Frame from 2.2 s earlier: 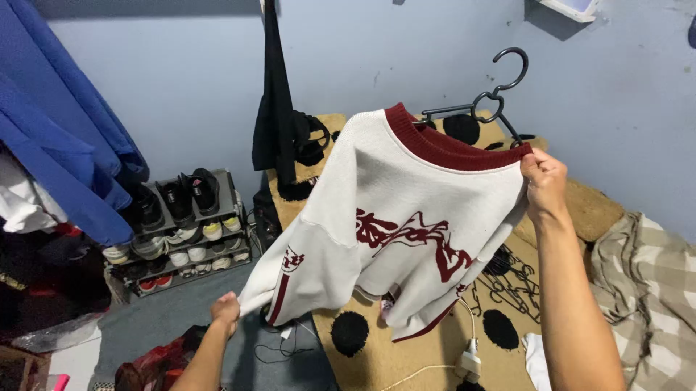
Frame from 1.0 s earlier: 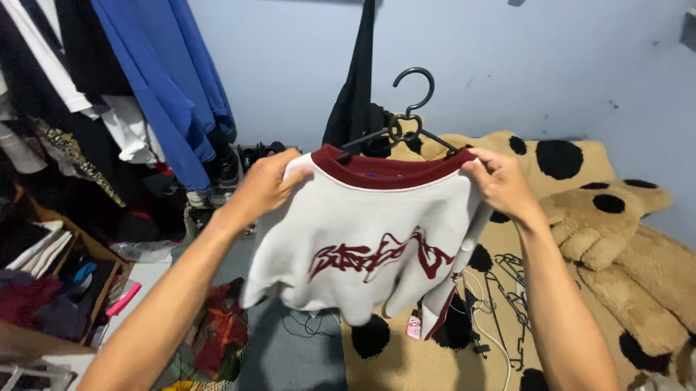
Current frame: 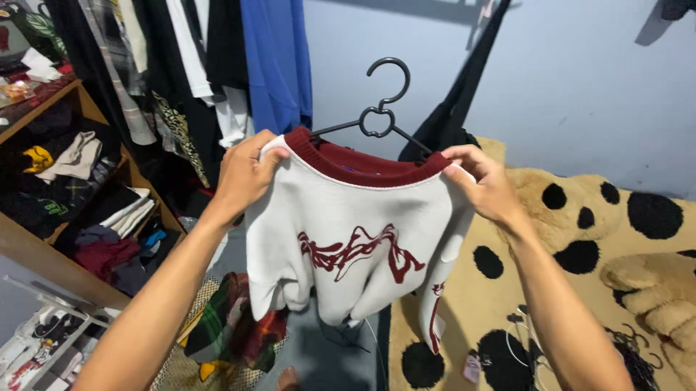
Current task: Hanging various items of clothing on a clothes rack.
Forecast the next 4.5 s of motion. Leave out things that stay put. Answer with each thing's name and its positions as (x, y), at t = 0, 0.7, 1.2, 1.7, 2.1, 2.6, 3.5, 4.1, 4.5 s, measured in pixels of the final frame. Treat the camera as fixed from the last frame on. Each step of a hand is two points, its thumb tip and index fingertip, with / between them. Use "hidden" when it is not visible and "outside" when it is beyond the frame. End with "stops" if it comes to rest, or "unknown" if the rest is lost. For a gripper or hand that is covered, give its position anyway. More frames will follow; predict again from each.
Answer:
white sweater with maroon collar: (357, 228) (293, 175) (313, 74) outside outside outside outside outside (274, 10)
black plastic hanger: (376, 125) (334, 81) outside outside outside outside outside stops
left hand: (288, 148)/(283, 146) (284, 98)/(285, 86) (279, 40)/(285, 35) outside outside outside outside outside (254, 45)/(246, 35)
right hand: (446, 167)/(443, 155) (380, 122)/(375, 133) (389, 13)/(380, 25) outside outside outside outside outside (265, 49)/(273, 35)

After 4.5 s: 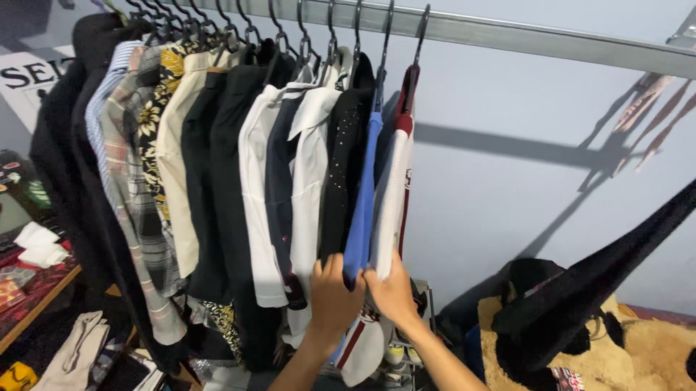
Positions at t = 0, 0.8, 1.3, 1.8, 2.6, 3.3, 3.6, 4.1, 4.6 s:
white sweater with maroon collar: (389, 223) (376, 251) (381, 257) (380, 251) (379, 237) (381, 246) (380, 218) stops
black plastic hanger: (413, 74) (411, 67) (398, 68) (400, 62) (402, 59) (410, 62) (410, 62) (410, 62) hidden
left hand: (359, 272)/(345, 256) (335, 147)/(324, 115) (346, 161)/(326, 121) (357, 133)/(360, 112) (345, 131)/(333, 89) (337, 125)/(332, 92) (345, 159)/(344, 115) (450, 268)/(460, 215) outside/(586, 370)
right hand: (371, 269)/(378, 242) (378, 135)/(401, 97) (388, 137)/(395, 101) (385, 114)/(383, 87) (385, 116)/(387, 80) (398, 121)/(407, 86) (424, 145)/(433, 115) (546, 266)/(559, 238) outside

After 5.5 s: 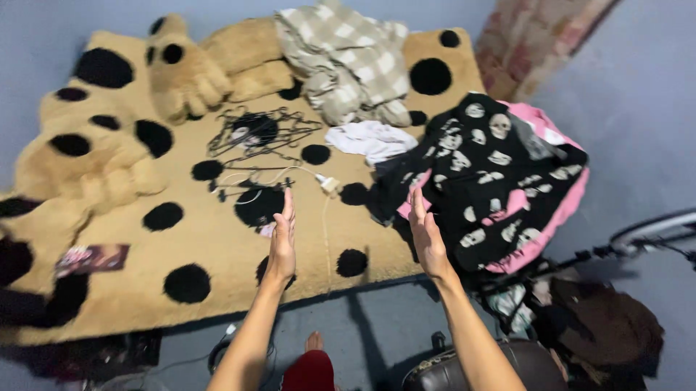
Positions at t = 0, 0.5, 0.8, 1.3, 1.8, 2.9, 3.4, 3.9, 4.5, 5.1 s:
black skull-pattern cardigan: (484, 179) (484, 179) (484, 179) (484, 179) (496, 140) (498, 143) (471, 126) (379, 125) (311, 154) (268, 162)
left hand: (277, 215)/(288, 190) (359, 149)/(368, 135) (391, 130)/(399, 122) (450, 117)/(448, 112) (512, 58)/(496, 35) (484, 56)/(477, 60) (402, 33)/(397, 8) (262, 48)/(263, 25) (199, 97)/(194, 85) (225, 3)/outside
right hand: (430, 215)/(415, 188) (508, 178)/(496, 157) (530, 174)/(522, 158) (577, 170)/(568, 161) (605, 96)/(611, 91) (632, 49)/(626, 48) (572, 19)/(575, 7) (462, 27)/(470, 24) (380, 77)/(377, 69) (378, 219)/(377, 202)

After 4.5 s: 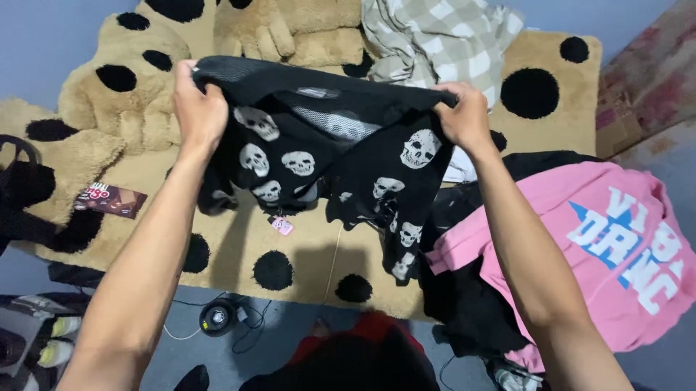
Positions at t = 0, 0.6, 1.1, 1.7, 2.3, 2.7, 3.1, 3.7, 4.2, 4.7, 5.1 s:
black skull-pattern cardigan: (332, 157) (289, 148) (270, 146) (242, 143) (283, 177) (291, 170) (297, 174) (300, 183) (299, 195) (284, 175) (294, 189)
black plastic hanger: hidden hidden (352, 229) (447, 132) (421, 139) (413, 136) (387, 164) (372, 158) (360, 152) (353, 74) (324, 96)
left hand: (206, 80)/(202, 65) outside unknown
right hand: (432, 104)/(431, 93) (387, 241)/(392, 221) (400, 224)/(397, 228) (473, 155)/(477, 150) (429, 202)/(422, 193) (414, 185)/(410, 177) (414, 211)/(411, 204) (398, 194)/(394, 188) (375, 193)/(371, 185) (359, 174)/(363, 172) (391, 129)/(391, 127)

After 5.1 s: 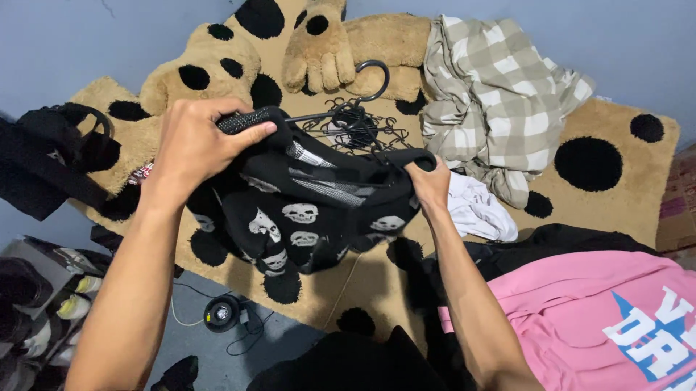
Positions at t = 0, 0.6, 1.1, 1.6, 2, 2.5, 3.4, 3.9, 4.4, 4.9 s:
black skull-pattern cardigan: (310, 201) (334, 195) (344, 182) (350, 181) (367, 174) (386, 158) (373, 135) (348, 126) (302, 127) (228, 158)
black plastic hanger: (348, 117) (332, 91) (343, 116) (351, 67) (419, 50) outside outside outside outside (93, 10)
left hand: (270, 128)/(250, 114) (256, 122)/(247, 121) (286, 147)/(287, 135) (278, 114)/(280, 110) (295, 127)/(305, 81) (296, 76)/(299, 79) (301, 3)/(284, 18) outside/(221, 19) outside/(115, 38) outside/(0, 126)
right hand: (412, 158)/(413, 156) (427, 139)/(431, 144) (477, 92)/(471, 97) (460, 98)/(486, 74) (486, 91)/(486, 90) (540, 49)/(531, 52) (507, 17)/outside (486, 72)/(488, 60) (442, 74)/(439, 83) (367, 65)/(389, 52)

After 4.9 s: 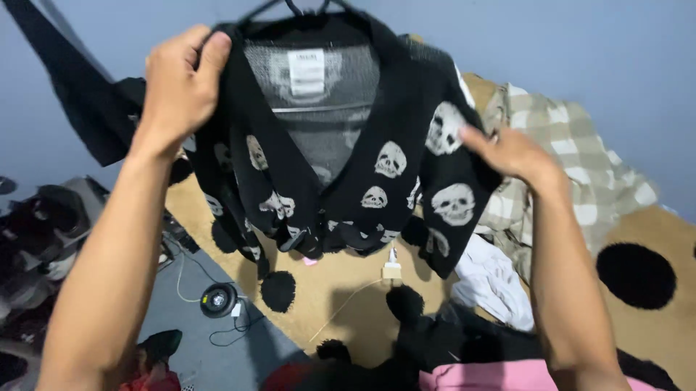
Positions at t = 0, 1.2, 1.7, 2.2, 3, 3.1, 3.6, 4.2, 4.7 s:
black skull-pattern cardigan: (332, 152) (172, 260) (74, 301) (47, 229) (23, 145) (8, 136) outside outside outside
black plastic hanger: (308, 11) (123, 143) (13, 173) outside outside outside outside outside outside
left hand: (222, 40)/(204, 62) (50, 199)/(44, 195) outside outside outside outside outside outside outside
right hand: (473, 127)/(496, 123) (222, 154)/(221, 148) (106, 186)/(112, 183) (57, 131)/(60, 125) (23, 68)/(24, 71) (0, 51)/outside outside outside outside

